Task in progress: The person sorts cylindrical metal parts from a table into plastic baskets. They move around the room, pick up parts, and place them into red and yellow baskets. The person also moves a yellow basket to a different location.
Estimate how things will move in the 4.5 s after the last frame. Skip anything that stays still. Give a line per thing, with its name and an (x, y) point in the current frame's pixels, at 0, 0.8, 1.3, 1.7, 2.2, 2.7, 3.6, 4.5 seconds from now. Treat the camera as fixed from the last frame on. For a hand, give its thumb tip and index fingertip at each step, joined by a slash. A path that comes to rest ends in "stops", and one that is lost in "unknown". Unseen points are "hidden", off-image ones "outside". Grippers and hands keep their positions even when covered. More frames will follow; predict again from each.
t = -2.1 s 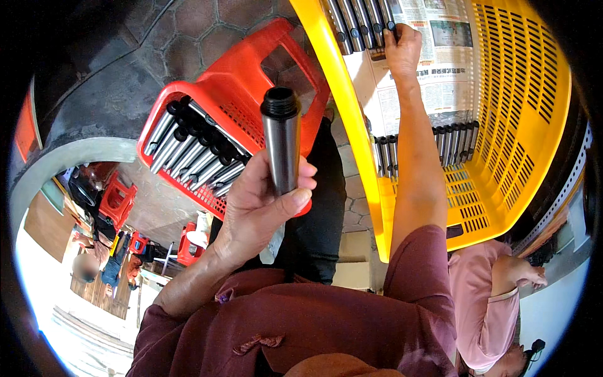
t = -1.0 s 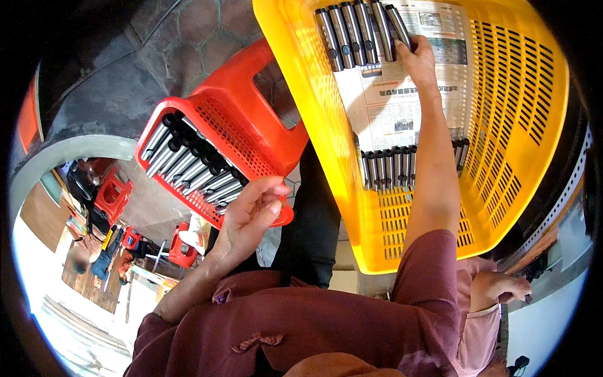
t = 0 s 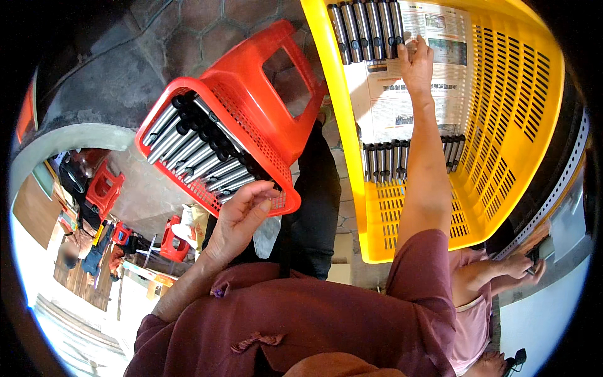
steel tube with black cap: hidden hidden hidden hidden hidden (252, 89) (269, 122) (409, 89)
steel tube with black cap: hidden hidden hidden hidden hidden (223, 129) (204, 149) (451, 123)
left hand: (267, 205)/(272, 186) (254, 204)/(258, 187) (251, 205)/(255, 189) (229, 204)/(227, 191) (191, 138)/(183, 118) (216, 138)/(204, 111) (209, 144)/(226, 127) (430, 141)/(423, 129)
right hand: (404, 47)/(418, 38) (355, 78)/(360, 52) (367, 70)/(387, 53) (467, 112)/(478, 103) (212, 128)/(191, 97) (242, 127)/(227, 88) (228, 173)/(233, 159) (400, 146)/(383, 134)

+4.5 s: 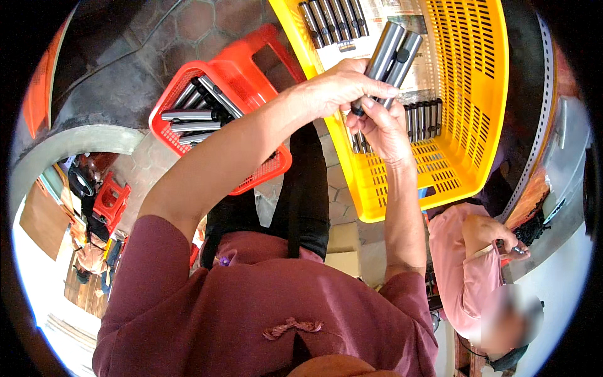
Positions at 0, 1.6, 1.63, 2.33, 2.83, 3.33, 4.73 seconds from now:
steel tube with black cap: (379, 64) (370, 25) (370, 25) (374, 19) (372, 17) (368, 12) (368, 12)
steel tube with black cap: (399, 68) (380, 14) (381, 14) (397, 17) (397, 17) (397, 11) hidden
left hand: (392, 92)/(388, 87) (340, 64)/(353, 51) (340, 65)/(352, 51) (344, 65)/(354, 51) (343, 62)/(354, 48) (348, 66)/(362, 50) (208, 149)/(209, 143)
right hand: (366, 99)/(353, 95) (379, 26)/(388, 28) (380, 25)/(388, 27) (375, 39)/(384, 36) (374, 38)/(383, 35) (392, 25)/(405, 21) (230, 135)/(221, 110)

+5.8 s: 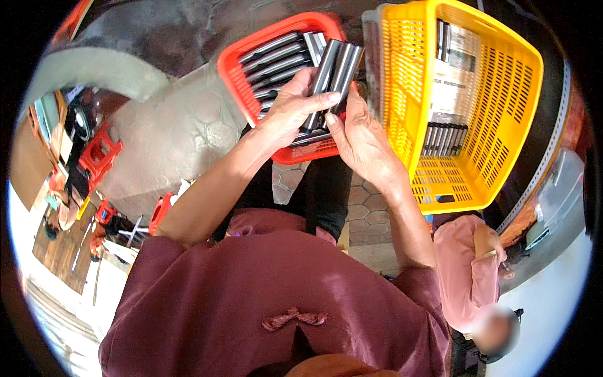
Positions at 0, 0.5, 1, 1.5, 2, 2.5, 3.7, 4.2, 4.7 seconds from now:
steel tube with black cap: (344, 79) (458, 137) (446, 40) (455, 40) stops
steel tube with black cap: (322, 81) (434, 119) (418, 81) (438, 79) (460, 67) (449, 44) hidden hidden hidden
steel tube with black cap: hidden hidden hidden hidden hidden hidden (276, 88) (292, 79) hidden
left hand: (338, 95)/(334, 75) (447, 129)/(437, 128) (418, 108)/(405, 102) (435, 110)/(418, 92) (447, 80)/(448, 59) (429, 80)/(437, 72) (278, 143)/(281, 136) (274, 108)/(274, 94) (289, 94)/(292, 85)
right hand: (334, 116)/(343, 89) (448, 112)/(452, 85) (435, 52)/(443, 60) (461, 55)/(468, 50) (450, 78)/(459, 76) (440, 52)/(447, 58) (366, 101)/(374, 85) (312, 85)/(307, 75) (295, 83)/(293, 80)

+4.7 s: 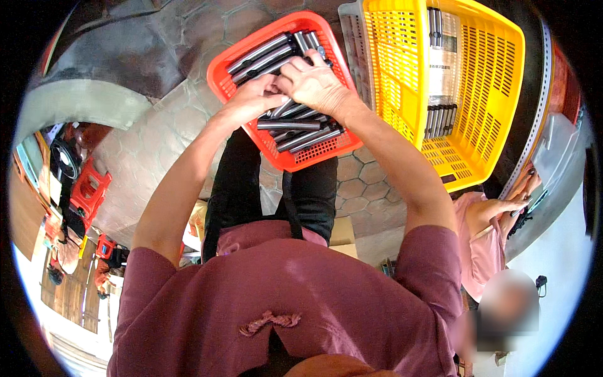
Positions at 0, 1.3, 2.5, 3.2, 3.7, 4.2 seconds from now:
steel tube with black cap: hidden (424, 48) (426, 47) (442, 27) stops
left hand: (284, 99)/(284, 89) (441, 59)/(431, 55) (438, 52)/(434, 50) (434, 90)/(444, 81) (438, 94)/(446, 86) (435, 97)/(445, 87)
right hand: (289, 87)/(286, 84) (441, 47)/(441, 47) (458, 50)/(446, 51) (440, 35)/(445, 33) (442, 34)/(450, 33) (441, 34)/(442, 29)

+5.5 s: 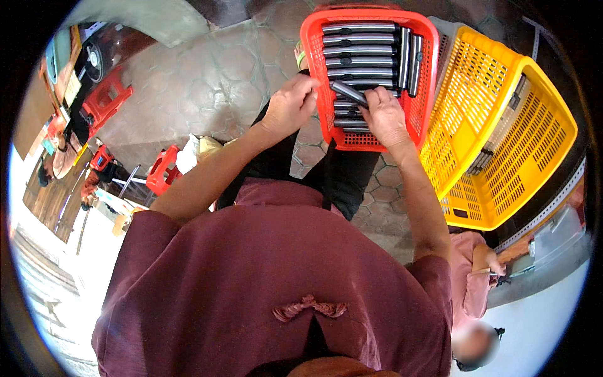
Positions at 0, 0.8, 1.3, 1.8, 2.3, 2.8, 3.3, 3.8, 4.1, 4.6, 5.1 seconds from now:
steel tube with black cap: (352, 94) (528, 154) (516, 84) (516, 81) (518, 87) stops
steel tube with black cap: (416, 65) (416, 65) (416, 65) (416, 65) (416, 65) (416, 65) (406, 82) (394, 87) (482, 131) (516, 87) (512, 81)
left hand: (314, 95)/(316, 85) (471, 155)/(486, 129) (397, 140)/(405, 134) (333, 129)/(335, 124) (304, 135)/(306, 130) (312, 96)/(313, 85) (423, 63)/(416, 55) (381, 86)/(378, 70) (434, 140)/(454, 116) (442, 134)/(449, 122) (444, 137)/(452, 126)
right hand: (362, 112)/(367, 97) (488, 134)/(493, 131) (507, 84)/(510, 86) (508, 85)/(510, 84) (513, 103)/(515, 99) (504, 130)/(514, 123) (396, 90)/(421, 77) (395, 99)/(384, 101) (456, 125)/(461, 119) (508, 95)/(514, 100) (508, 96)/(512, 90)

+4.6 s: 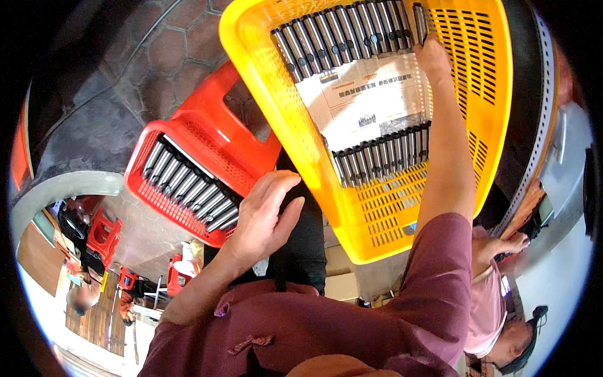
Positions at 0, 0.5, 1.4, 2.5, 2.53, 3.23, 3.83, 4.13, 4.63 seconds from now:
bunch of steel tubes with black caps: (167, 172) (167, 172) (167, 172) (167, 172) (167, 172) (183, 174) (202, 162) (197, 174) (176, 203)
left hand: (298, 200)/(296, 182) (299, 204)/(298, 186) (201, 252)/(201, 242) (187, 199)/(187, 193) (187, 198)/(187, 192) (201, 172)/(192, 154) (205, 169)/(211, 148) (208, 174)/(215, 154) (191, 203)/(203, 178)
right hand: (417, 43)/(429, 42) (422, 42)/(422, 30) (425, 57)/(428, 53) (198, 170)/(177, 144) (198, 169)/(177, 143) (216, 149)/(210, 134) (204, 180)/(224, 168) (204, 179)/(219, 172) (180, 215)/(208, 181)

